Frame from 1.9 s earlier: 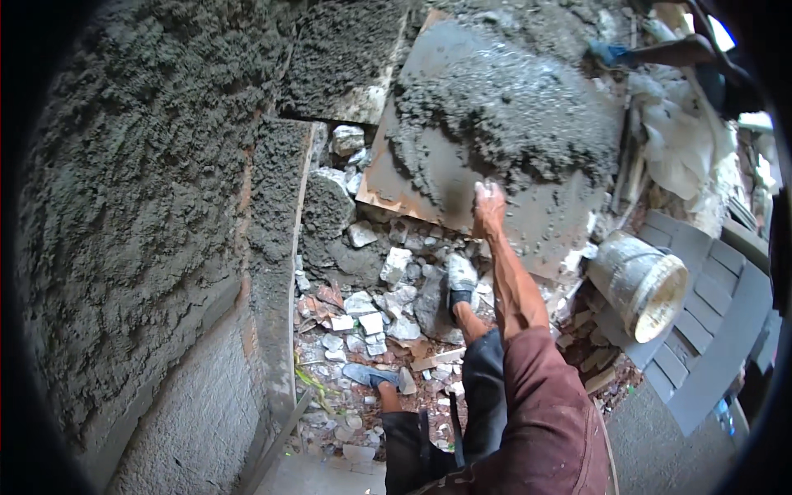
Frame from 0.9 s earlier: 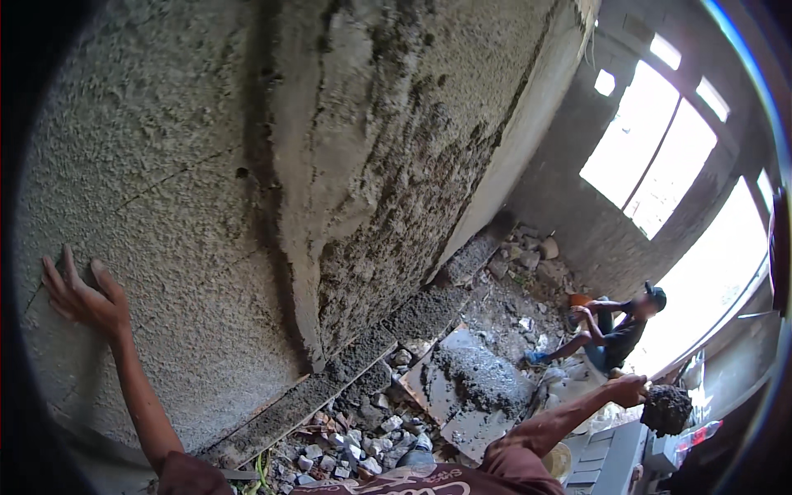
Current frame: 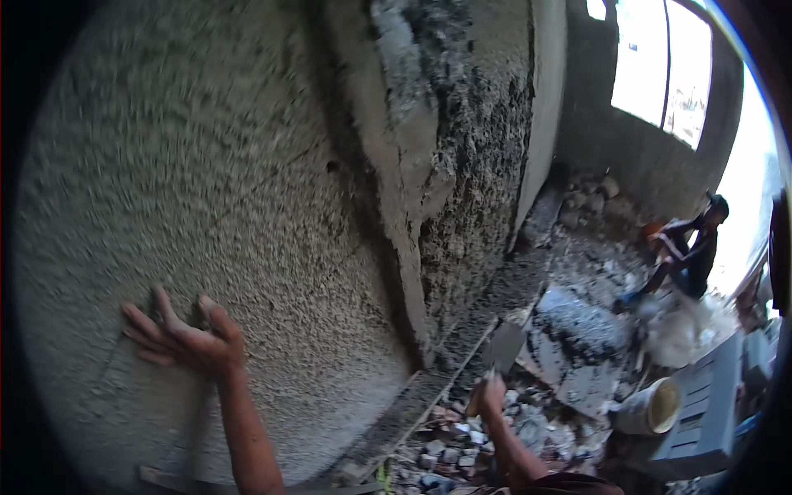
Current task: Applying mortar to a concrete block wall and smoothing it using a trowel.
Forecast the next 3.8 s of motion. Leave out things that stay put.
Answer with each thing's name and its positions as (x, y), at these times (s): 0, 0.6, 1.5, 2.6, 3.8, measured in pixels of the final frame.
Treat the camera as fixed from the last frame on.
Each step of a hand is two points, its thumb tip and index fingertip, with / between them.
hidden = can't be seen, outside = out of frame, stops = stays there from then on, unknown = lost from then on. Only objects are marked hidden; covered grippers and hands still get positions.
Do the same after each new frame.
metal trowel with wooden handle: (501, 353) (460, 82) (452, 120) (382, 19) (365, 92)
left hand: (205, 296)/(158, 285) (127, 315)/(88, 314) (134, 320)/(95, 319) (131, 319)/(92, 319) (132, 328)/(93, 325)
right hand: (487, 372)/(483, 377) (458, 97)/(445, 107) (452, 147)/(453, 158) (355, 22)/(338, 36) (398, 126)/(401, 138)

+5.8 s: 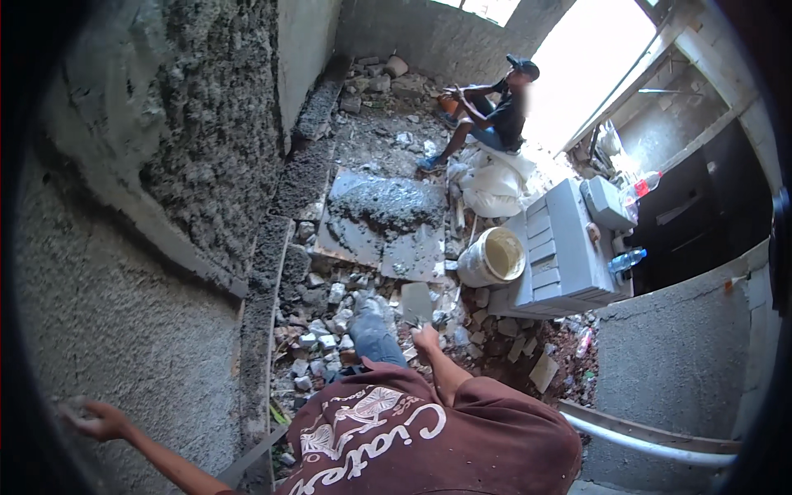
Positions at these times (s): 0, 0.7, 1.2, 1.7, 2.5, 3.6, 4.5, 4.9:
metal trowel with wooden handle: (417, 306) (448, 272) (439, 271) (437, 313) (418, 272) (344, 231) (554, 99) (204, 182)
right hand: (411, 327)/(420, 329) (446, 292)/(452, 294) (430, 284)/(441, 289) (433, 330)/(435, 336) (419, 283)/(424, 289) (353, 231)/(351, 232) (512, 68)/(514, 80) (206, 216)/(212, 206)

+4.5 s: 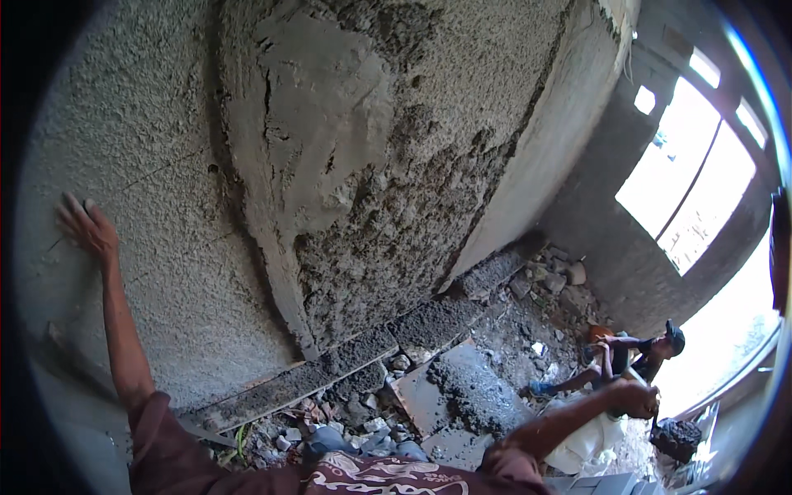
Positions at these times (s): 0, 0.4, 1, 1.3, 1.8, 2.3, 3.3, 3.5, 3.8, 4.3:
metal trowel with wooden handle: (668, 433) (364, 285) (390, 257) (384, 192) (313, 238) (407, 152) (380, 184) (361, 213) (287, 144) (404, 137)
right hand: (660, 384)/(655, 395) (342, 309)/(354, 307) (389, 262)/(377, 270) (371, 213)/(362, 225) (316, 265)/(311, 273) (395, 172)/(386, 183) (374, 213)/(376, 222) (348, 224)/(337, 233) (278, 193)/(276, 203) (387, 158)/(379, 168)

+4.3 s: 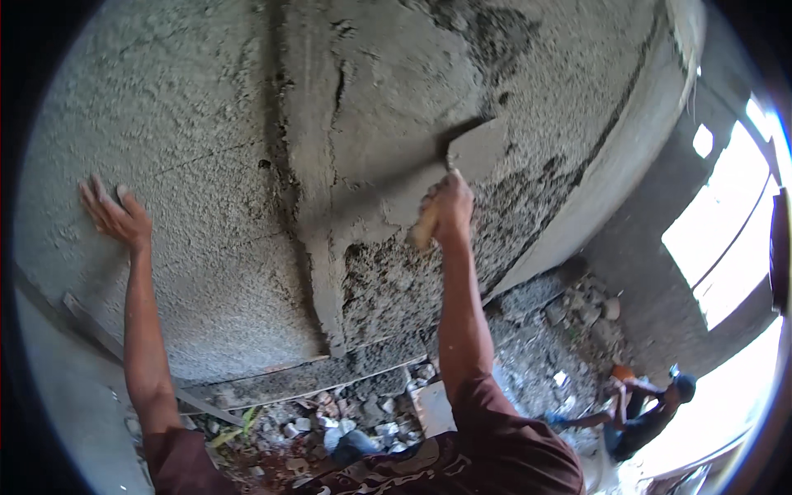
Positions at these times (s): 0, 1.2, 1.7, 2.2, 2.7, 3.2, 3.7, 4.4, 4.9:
metal trowel with wooden handle: (470, 153) hidden outside outside outside (506, 460) (536, 454) (511, 475) (489, 459)
left hand: (124, 181)/(94, 168) (127, 182)/(99, 169) (162, 202)/(135, 189) (381, 458)/(391, 451) outside/(409, 479) outside/(424, 491) outside/(419, 489) outside/(432, 490) unknown
right hand: (449, 173)/(439, 183) (458, 480)/(462, 481) outside outside outside (498, 466)/(499, 468) (524, 464)/(526, 466) (497, 479)/(499, 480) (486, 468)/(484, 470)

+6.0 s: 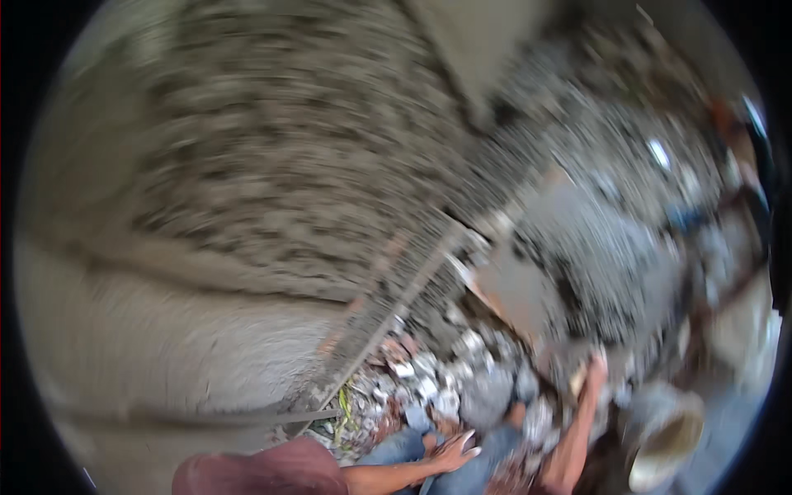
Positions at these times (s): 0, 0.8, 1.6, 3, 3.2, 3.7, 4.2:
metal trowel with wooden handle: (594, 332) hidden (557, 394) hidden hidden (246, 287) (558, 388)
left hand: (474, 443)/(466, 426) (54, 313)/(46, 322) (125, 361)/(115, 356) (50, 319)/(42, 328) (52, 311)/(44, 320) (55, 314)/(47, 321) (337, 449)/(347, 442)

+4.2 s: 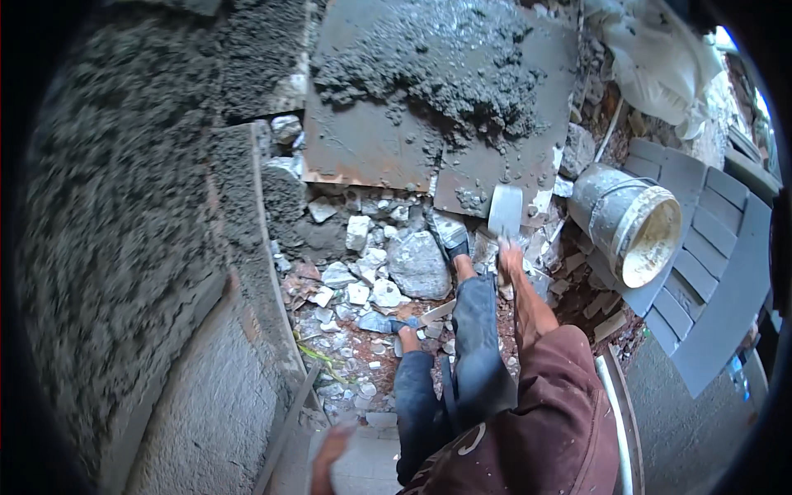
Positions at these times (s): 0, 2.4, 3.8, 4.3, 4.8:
metal trowel with wooden handle: (505, 215) (509, 237) hidden (121, 384) (526, 235)
right hand: (505, 227)/(511, 228) (494, 251)/(500, 251) unknown

